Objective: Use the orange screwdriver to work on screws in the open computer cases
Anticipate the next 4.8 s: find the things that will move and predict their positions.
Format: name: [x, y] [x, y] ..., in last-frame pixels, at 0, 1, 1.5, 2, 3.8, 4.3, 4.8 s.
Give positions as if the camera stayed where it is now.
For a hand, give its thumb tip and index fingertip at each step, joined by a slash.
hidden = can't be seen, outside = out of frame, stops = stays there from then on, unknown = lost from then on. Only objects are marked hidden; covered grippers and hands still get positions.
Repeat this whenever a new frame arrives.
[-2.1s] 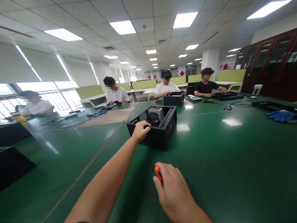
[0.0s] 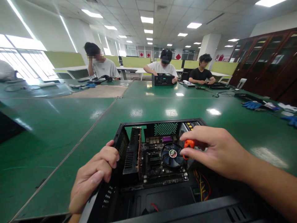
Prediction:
orange screwdriver: [188, 149] [163, 141] [158, 150] [162, 144] hidden hidden hidden
black computer case with red graphics card: [160, 175] [161, 174] [161, 175] [159, 174] [92, 135] [32, 105] [32, 105]
black computer case with teal fan: [163, 80] [163, 80] [163, 80] [163, 80] [163, 80] [198, 98] [196, 99]
right hand: [185, 151]/[182, 146] [166, 141]/[155, 136] [164, 153]/[147, 152] [166, 145]/[154, 143] [131, 170]/[135, 153] [185, 108]/[188, 106] [189, 102]/[190, 100]

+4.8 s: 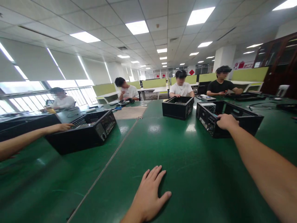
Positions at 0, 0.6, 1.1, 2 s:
orange screwdriver: hidden [258, 209] outside [270, 198]
black computer case with teal fan: [226, 120] [232, 173] [207, 208] [207, 208]
left hand: [171, 197]/[167, 173] [151, 160]/[149, 153] [170, 190]/[172, 170] outside/[215, 173]
right hand: [216, 122]/[217, 118] [254, 209]/[240, 200] outside [261, 196]/[251, 184]

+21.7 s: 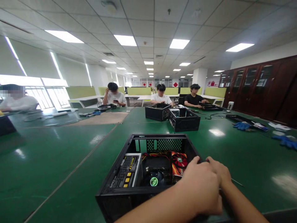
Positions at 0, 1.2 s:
black computer case with red graphics card: [148, 173] [76, 135]
left hand: [218, 199]/[215, 192] [134, 176]/[135, 163]

